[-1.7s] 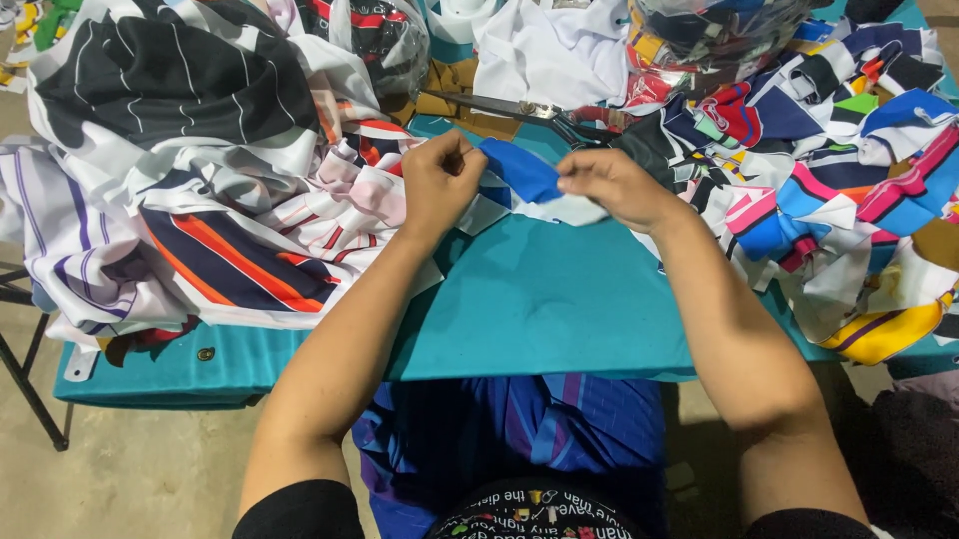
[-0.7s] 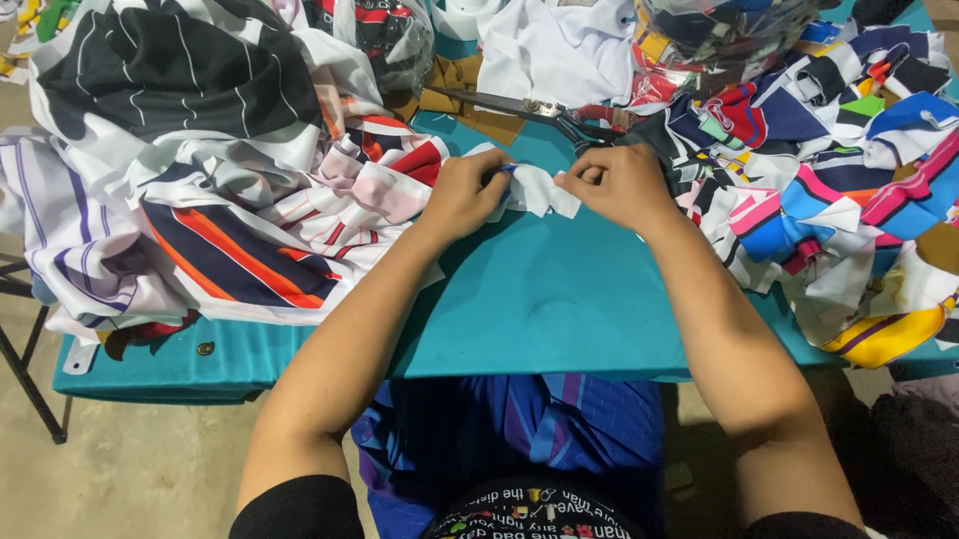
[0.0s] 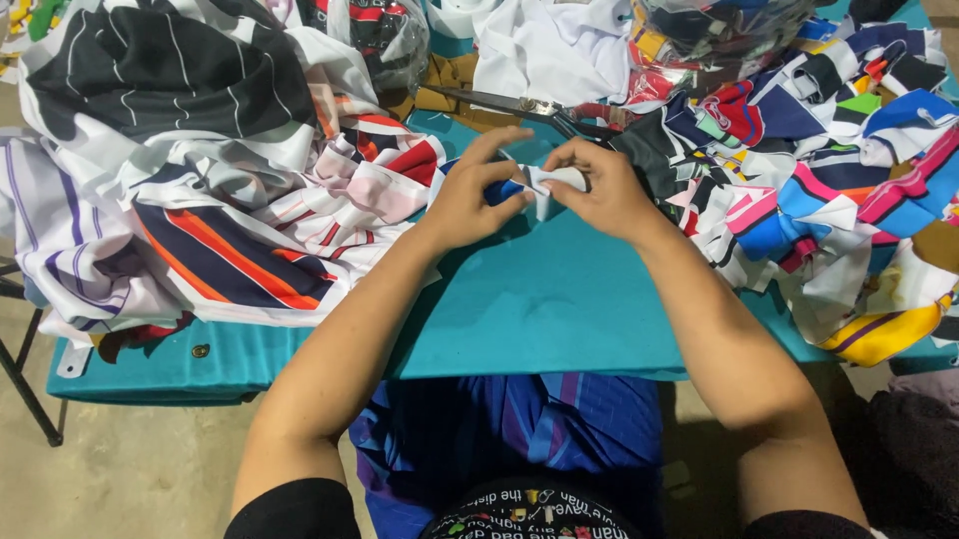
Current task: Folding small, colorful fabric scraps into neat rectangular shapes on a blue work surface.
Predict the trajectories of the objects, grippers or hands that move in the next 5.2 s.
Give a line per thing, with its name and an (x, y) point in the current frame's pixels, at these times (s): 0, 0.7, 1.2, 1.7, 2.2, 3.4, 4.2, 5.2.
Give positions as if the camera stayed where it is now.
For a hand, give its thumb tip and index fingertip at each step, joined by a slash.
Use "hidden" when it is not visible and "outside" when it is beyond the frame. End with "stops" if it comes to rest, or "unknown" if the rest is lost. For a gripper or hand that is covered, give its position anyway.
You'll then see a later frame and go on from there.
blue and white fabric strip: (530, 187) (529, 183) (531, 174) (534, 175) (534, 180) (559, 147) (514, 131) (533, 164)
left hand: (535, 195)/(525, 190) (524, 176)/(511, 186) (524, 171)/(514, 166) (525, 175)/(538, 187) (526, 176)/(537, 176) (501, 183)/(449, 184) (384, 137)/(374, 131) (335, 161)/(338, 151)
right hand: (547, 185)/(545, 169) (556, 187)/(550, 148) (567, 150)/(566, 143) (556, 160)/(552, 158) (549, 165)/(541, 172) (674, 93)/(672, 118) (614, 119)/(610, 113) (714, 166)/(704, 178)

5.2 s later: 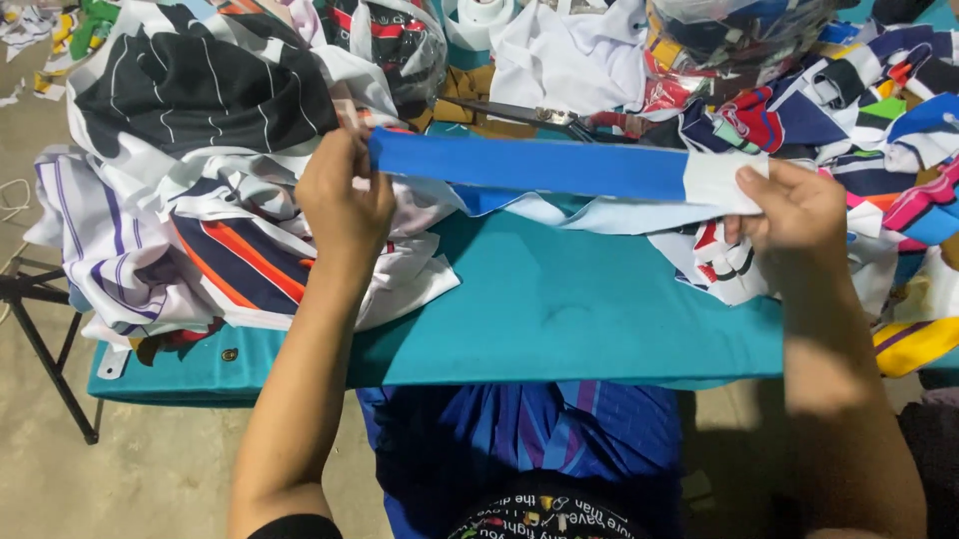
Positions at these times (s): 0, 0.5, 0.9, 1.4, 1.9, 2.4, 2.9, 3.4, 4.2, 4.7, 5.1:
blue and white fabric strip: (554, 171) (552, 286) (553, 278) (587, 255) (589, 247) (610, 233) (563, 236) (577, 230) (581, 263) (578, 247) (597, 256)
left hand: (363, 169)/(367, 160) (337, 301)/(329, 305) (352, 283)/(375, 259) (437, 250)/(455, 253) (436, 253)/(453, 225) (487, 200)/(495, 190) (452, 239)/(476, 208) (434, 210)/(445, 195) (433, 272)/(426, 266) (424, 241)/(418, 238) (447, 246)/(450, 219)
right hand: (738, 171)/(727, 182) (755, 271)/(742, 269) (735, 269)/(727, 273) (746, 232)/(729, 238) (739, 236)/(724, 244) (744, 236)/(731, 243) (667, 257)/(646, 250) (725, 220)/(707, 220) (754, 234)/(747, 231) stops

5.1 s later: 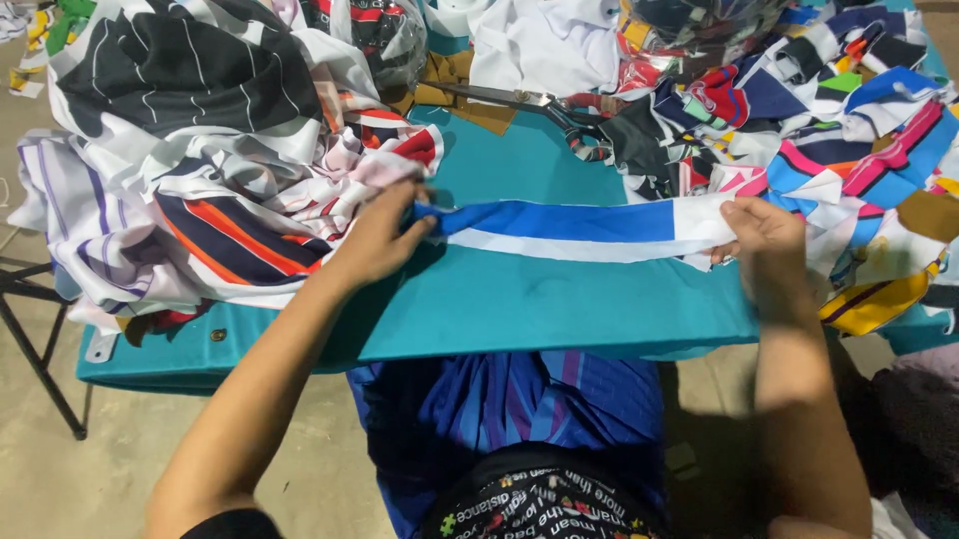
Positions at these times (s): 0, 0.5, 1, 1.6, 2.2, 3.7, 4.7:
blue and white fabric strip: (577, 228) (525, 232) (525, 233) (528, 226) (534, 222) (561, 231) (614, 217)
white fabric with red and pink patches: (357, 174) (357, 174) (353, 185) (335, 179) (355, 181) stops
left hand: (432, 220)/(434, 194) (519, 193)/(509, 185) (397, 218)/(405, 160) (423, 185)/(439, 152) (513, 160)/(503, 180) (405, 241)/(403, 208) (599, 278)/(615, 212)
right hand: (720, 204)/(714, 201) (538, 221)/(531, 178) (506, 194)/(518, 209) (515, 189)/(520, 205) (536, 178)/(524, 175) (728, 197)/(731, 177) (732, 186)/(735, 186)

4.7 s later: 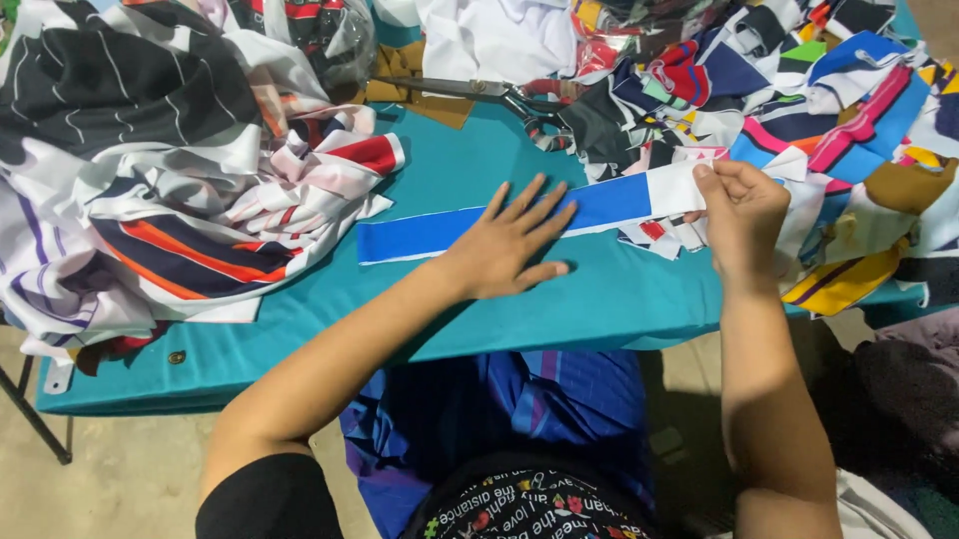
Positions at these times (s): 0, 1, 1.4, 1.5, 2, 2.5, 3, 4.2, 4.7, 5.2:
blue and white fabric strip: (577, 208) (558, 212) (559, 211) (557, 207) (556, 211) (493, 226) (542, 206) (551, 208) (561, 204) (523, 215)
left hand: (563, 273)/(575, 204) (406, 247)/(411, 203) (407, 251)/(408, 223) (401, 244)/(403, 222) (400, 251)/(403, 213) (394, 254)/(397, 212) (379, 255)/(393, 231) (395, 248)/(403, 210) (522, 274)/(532, 210) (386, 262)/(402, 245)
right hand: (696, 168)/(700, 167) (721, 143)/(728, 141) (726, 145)/(730, 144) (730, 146)/(733, 145) (709, 125)/(711, 126) (520, 174)/(526, 160) (691, 121)/(695, 114) (698, 141)/(702, 138) (698, 145)/(700, 140) (635, 119)/(639, 114)

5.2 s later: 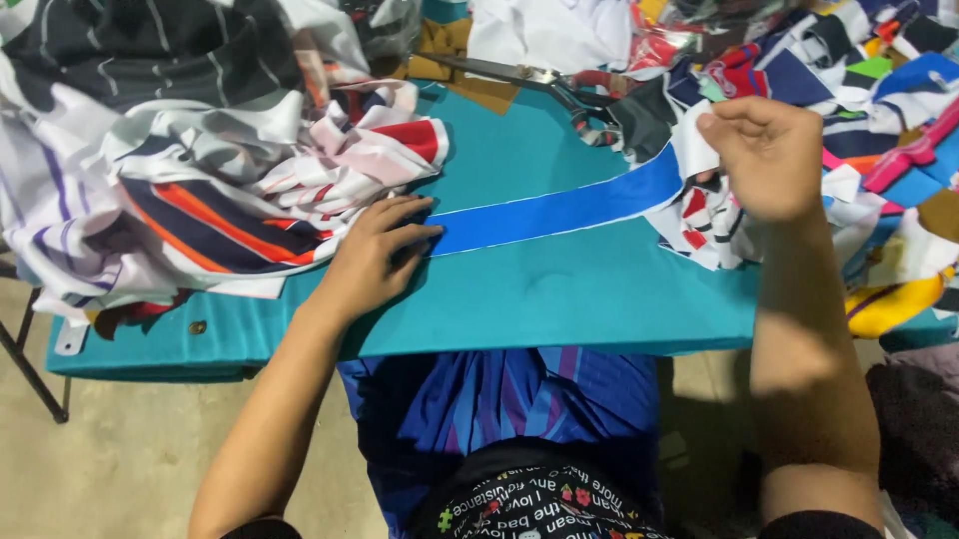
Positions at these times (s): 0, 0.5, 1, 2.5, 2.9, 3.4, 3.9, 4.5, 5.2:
blue and white fabric strip: (569, 211) (464, 233) (467, 233) (499, 226) (499, 226) (518, 212) (543, 210) (573, 185) (511, 230)
left hand: (422, 247)/(441, 231) (396, 232)/(417, 199) (412, 239)/(420, 211) (438, 251)/(437, 243) (429, 243)/(429, 218) (440, 236)/(443, 217) (482, 253)/(475, 223) (582, 260)/(584, 206) (486, 243)/(480, 243)
right hand: (697, 121)/(701, 116) (460, 207)/(456, 197) (491, 219)/(485, 196) (561, 196)/(563, 183) (563, 203)/(566, 197) (586, 182)/(579, 166) (604, 160)/(602, 150) (600, 157)/(600, 148) (528, 187)/(525, 168)

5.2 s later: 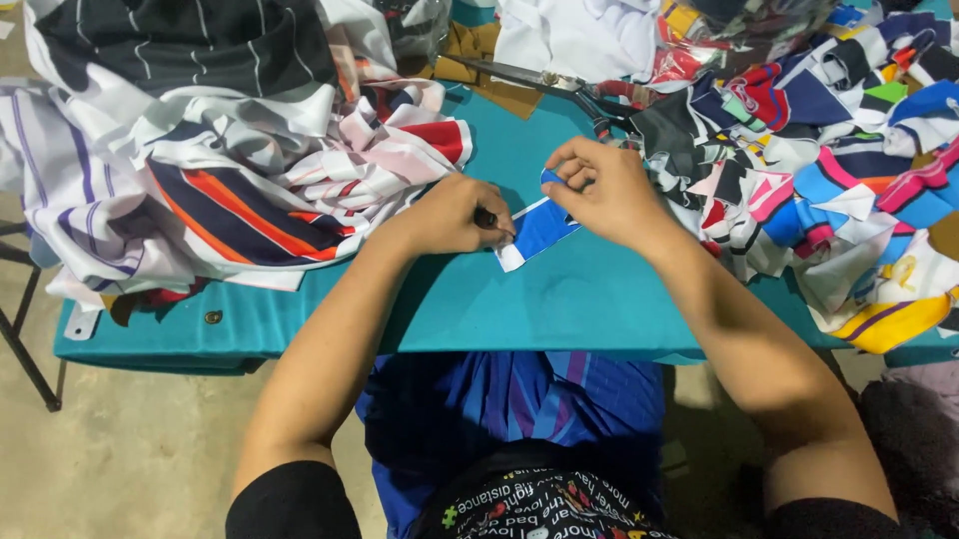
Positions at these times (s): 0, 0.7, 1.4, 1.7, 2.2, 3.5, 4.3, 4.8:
blue and white fabric strip: (536, 229) (518, 236) (523, 237) (532, 187) (539, 193) (532, 201) (538, 189) (534, 192)
left hand: (511, 241)/(505, 240) (502, 214)/(498, 213) (528, 230)/(534, 197) (515, 196)/(518, 185) (514, 201)/(520, 183) (513, 182)/(520, 177) (524, 194)/(509, 188) (518, 194)/(515, 165)
right hand: (555, 187)/(553, 169) (548, 234)/(537, 201) (534, 208)/(535, 202) (558, 177)/(559, 160) (556, 188)/(551, 184) (539, 191)/(522, 172) (536, 188)/(539, 182) (533, 192)/(524, 180)

